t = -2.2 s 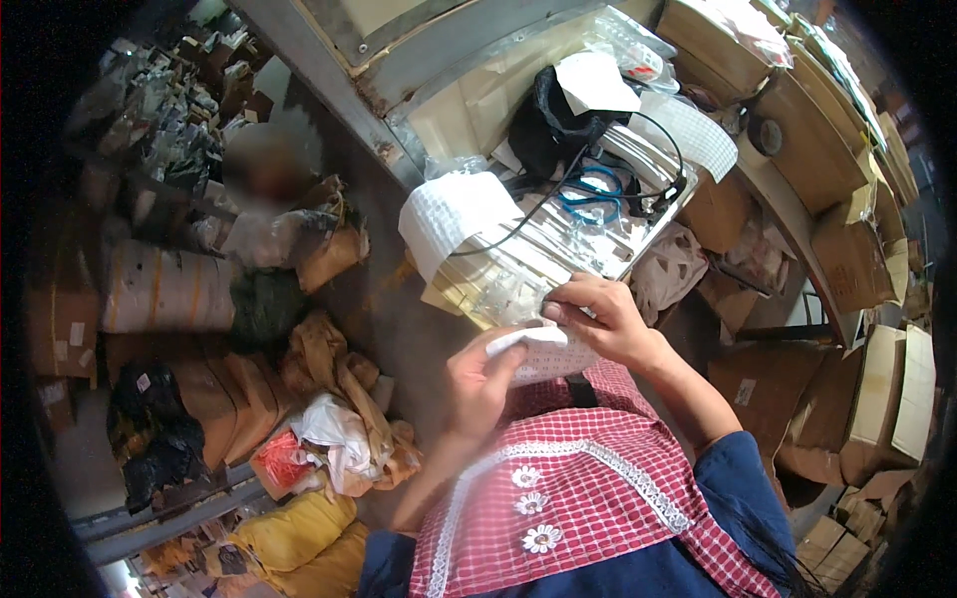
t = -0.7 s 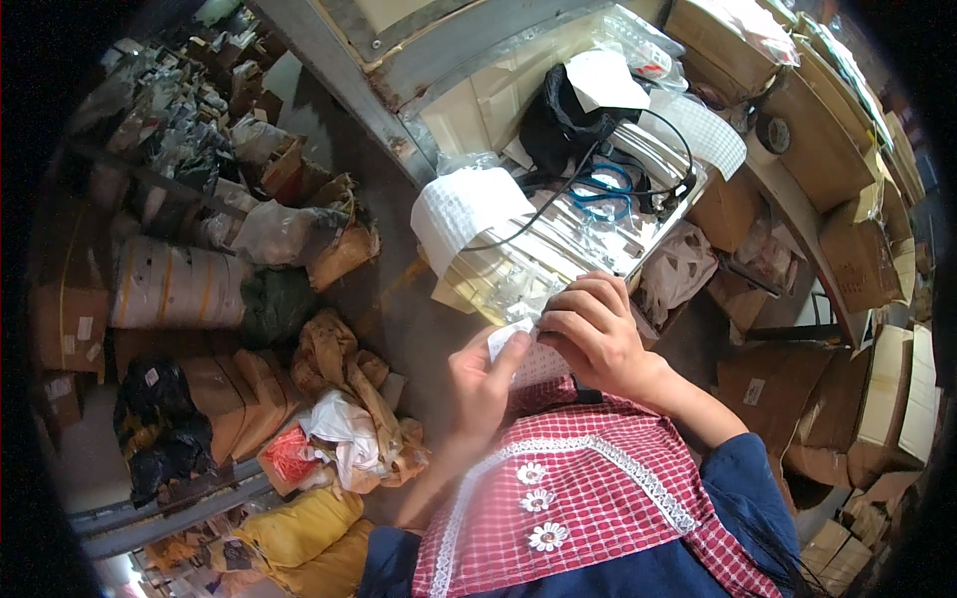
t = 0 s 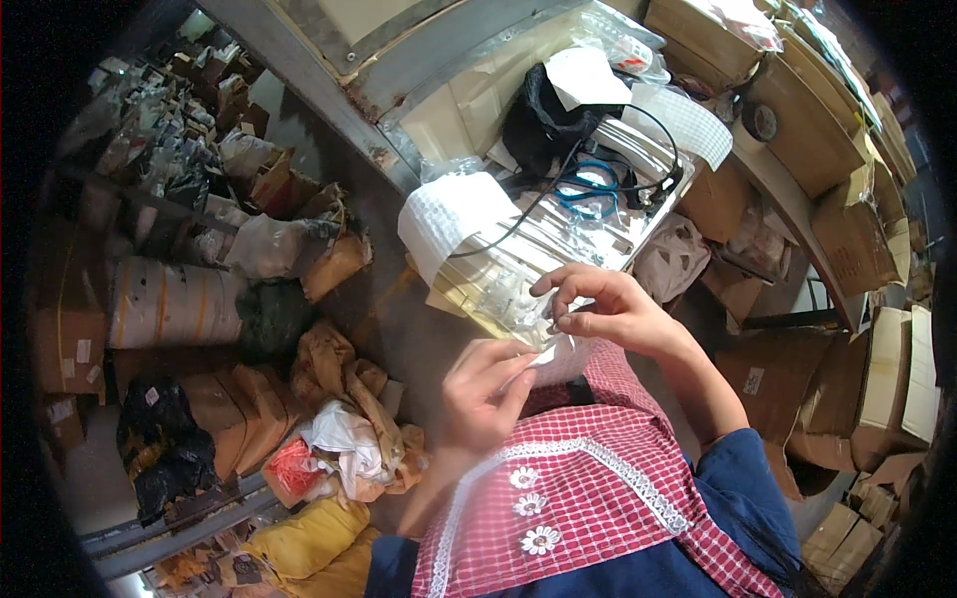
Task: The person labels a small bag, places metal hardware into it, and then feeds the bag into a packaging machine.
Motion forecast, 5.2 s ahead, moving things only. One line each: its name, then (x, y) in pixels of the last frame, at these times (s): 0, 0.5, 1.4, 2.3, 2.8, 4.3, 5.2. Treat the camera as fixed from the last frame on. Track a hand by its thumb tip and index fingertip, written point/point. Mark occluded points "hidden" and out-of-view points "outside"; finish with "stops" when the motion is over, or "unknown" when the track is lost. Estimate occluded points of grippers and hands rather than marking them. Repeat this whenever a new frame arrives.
white sheet of small labels: (556, 362) (560, 371) (547, 365) (513, 379) (504, 386) (468, 383) (502, 416)
small clear plastic bag: (511, 299) (511, 299) (511, 299) (511, 299) (511, 299) (510, 296) (491, 338)
left hand: (528, 373)/(533, 354) (530, 373)/(532, 354) (519, 365)/(521, 347) (504, 367)/(507, 355) (493, 375)/(493, 364) (428, 353)/(444, 349) (467, 344)/(482, 343)
right hand: (571, 329)/(567, 322) (567, 328)/(568, 307) (558, 317)/(563, 296) (542, 355)/(535, 336) (537, 364)/(527, 355) (535, 279)/(536, 245) (542, 292)/(551, 243)

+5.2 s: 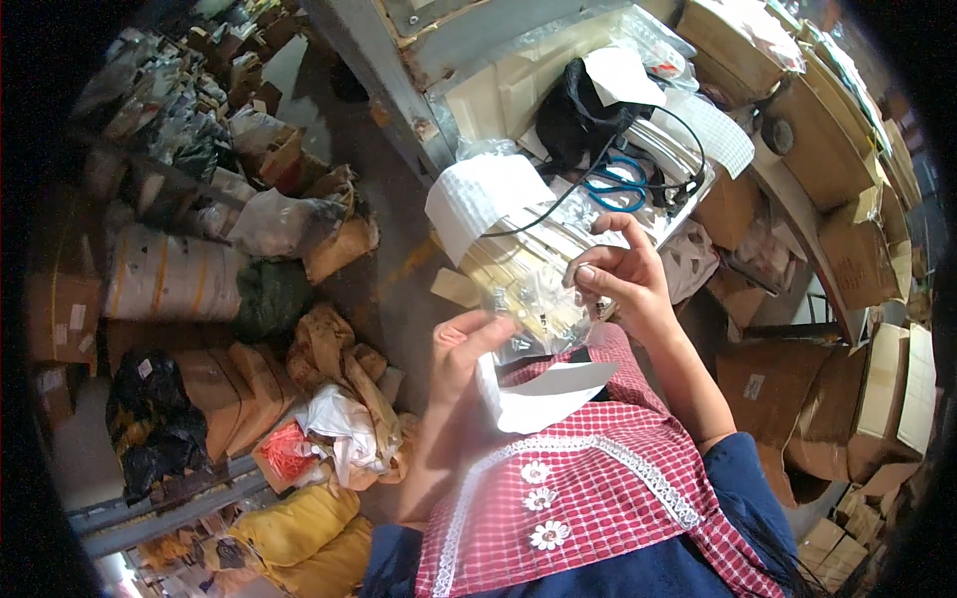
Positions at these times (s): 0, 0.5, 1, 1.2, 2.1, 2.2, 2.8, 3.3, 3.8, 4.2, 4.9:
white sheet of small labels: (535, 398) (552, 402) (552, 405) (515, 406) (542, 423) (531, 430) (558, 426) (566, 429) (509, 440) (508, 441) (515, 419)
small clear plastic bag: (535, 314) (538, 319) (551, 323) (559, 319) (593, 347) (589, 350) (603, 365) (603, 372) (585, 360) (570, 342) (563, 273)
small clear bag of metal hardware: (576, 299) (583, 298) (602, 299) (610, 305) (651, 308) (647, 310) (628, 349) (631, 355) (655, 345) (647, 333) (641, 248)
left hand: (505, 321)/(518, 322) (518, 334)/(526, 334) (536, 344)/(539, 334) (524, 338)/(523, 315) (570, 329)/(569, 320) (567, 336)/(568, 326) (575, 321)/(576, 324) (568, 309)/(575, 319) (566, 340)/(552, 319) (564, 326)/(533, 323) (570, 302)/(551, 281)
right hand: (584, 274)/(593, 227) (579, 335)/(577, 255) (600, 317)/(595, 199) (603, 304)/(595, 208) (616, 311)/(649, 251) (612, 317)/(631, 249) (610, 312)/(662, 260) (632, 303)/(668, 256) (622, 307)/(642, 216) (623, 287)/(668, 212) (605, 279)/(589, 171)

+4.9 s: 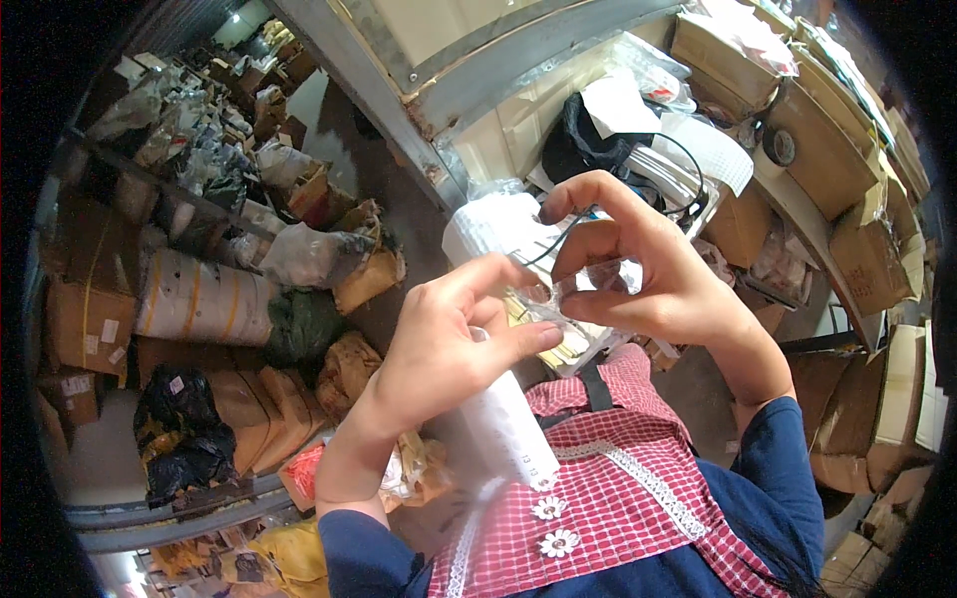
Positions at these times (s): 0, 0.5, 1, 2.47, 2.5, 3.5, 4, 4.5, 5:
white sheet of small labels: (502, 431) (521, 401) (557, 412) (546, 410) (545, 411) (506, 412) (531, 415) (530, 430) (547, 412)
small clear plastic bag: (541, 305) (561, 278) hidden hidden hidden hidden (517, 313) (549, 321) (553, 339)
small clear bag of metal hardware: (606, 280) (616, 247) (609, 242) (608, 233) (607, 233) (625, 220) (586, 293) (604, 331) (574, 336)
left hand: (549, 329)/(534, 312) (545, 303)/(532, 304) (532, 290)/(521, 280) (496, 327)/(485, 273) (498, 327)/(484, 279) (457, 318)/(453, 309) (515, 327)/(512, 304) (536, 339)/(516, 310) (534, 368)/(546, 352)
right hand: (575, 308)/(556, 215) (588, 246)/(602, 192) (586, 266)/(575, 180) (601, 203)/(621, 158) (602, 203)/(623, 158) (638, 195)/(639, 150) (566, 306)/(570, 226) (587, 340)/(594, 326) (588, 354)/(582, 354)

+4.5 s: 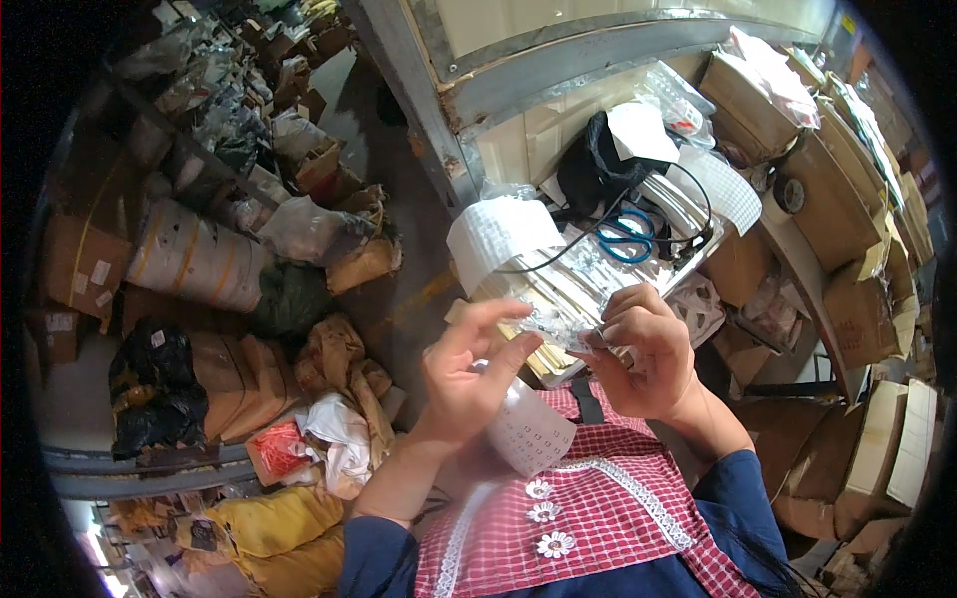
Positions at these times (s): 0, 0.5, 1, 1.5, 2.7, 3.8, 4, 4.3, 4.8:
white sheet of small labels: (520, 429) (541, 412) (537, 407) (534, 421) (522, 417) (489, 398) (482, 391) (491, 393) (529, 393)
small clear plastic bag: (553, 324) (555, 342) (558, 354) (551, 344) (541, 325) (502, 322) (486, 345) (509, 352) (559, 343)
small clear bag of metal hardware: (606, 341) (572, 348) (580, 354) (613, 324) (589, 314) (618, 286) (621, 281) (594, 269) (594, 269)
left hand: (538, 340)/(523, 308) (532, 368)/(548, 353) (524, 369)/(532, 362) (542, 364)/(523, 318) (522, 331)/(517, 327) (460, 309)/(470, 315) (447, 303)/(453, 330) (493, 320)/(478, 332) (550, 326)/(555, 306)
right hand: (587, 348)/(597, 335) (586, 362)/(582, 361) (588, 379)/(592, 351) (590, 334)/(619, 251) (604, 297)/(616, 242) (637, 295)/(651, 259) (630, 301)/(648, 262) (623, 296)/(646, 263) (629, 273)/(641, 247)

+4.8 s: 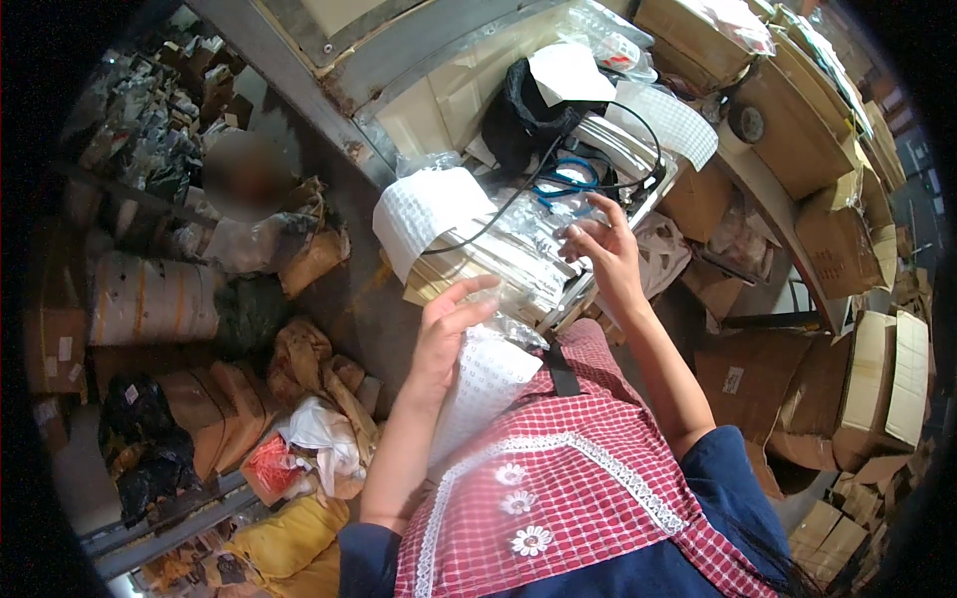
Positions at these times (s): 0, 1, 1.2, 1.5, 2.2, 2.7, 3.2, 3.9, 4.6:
white sheet of small labels: (483, 381) (490, 388) (486, 390) (450, 393) (443, 410) stops
small clear plastic bag: (505, 321) (514, 328) (509, 330) (471, 328) (449, 339) (446, 340) stops
left hand: (491, 306)/(496, 281) (494, 313)/(502, 305) (483, 311)/(494, 305) (447, 318)/(463, 312) (434, 351)/(454, 335) (436, 351)/(450, 340) stops
right hand: (573, 231)/(584, 199) (567, 263)/(560, 215) (570, 259)/(560, 215) (570, 269)/(564, 236) (564, 297)/(554, 267) (582, 262)/(587, 219) (564, 274)/(557, 227) (554, 276)/(547, 230) (569, 267)/(571, 263)

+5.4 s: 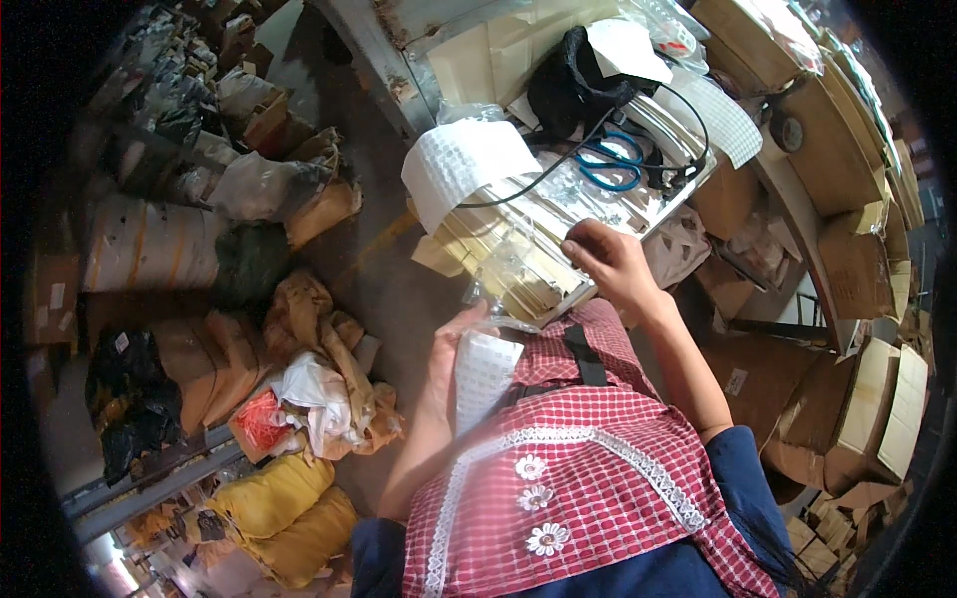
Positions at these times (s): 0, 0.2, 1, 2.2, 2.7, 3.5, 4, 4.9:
white sheet of small labels: (483, 375) (483, 376) (443, 370) (454, 365) (458, 361) (446, 371) (461, 378) (481, 387)
small clear plastic bag: (490, 296) (486, 295) (427, 271) (407, 265) (418, 266) (421, 277) (452, 277) (526, 288)
left hand: (469, 310)/(487, 307) (467, 308)/(481, 317) (412, 303)/(422, 290) (402, 291)/(408, 283) (408, 293)/(423, 284) (410, 299)/(431, 297) (436, 296)/(452, 304) (499, 299)/(528, 308)
right hand: (568, 249)/(571, 247) (570, 246)/(566, 236) (526, 271)/(513, 247) (484, 338)/(466, 311) (487, 325)/(479, 313) (539, 231)/(544, 212) (552, 266)/(538, 260) (555, 275)/(550, 266)

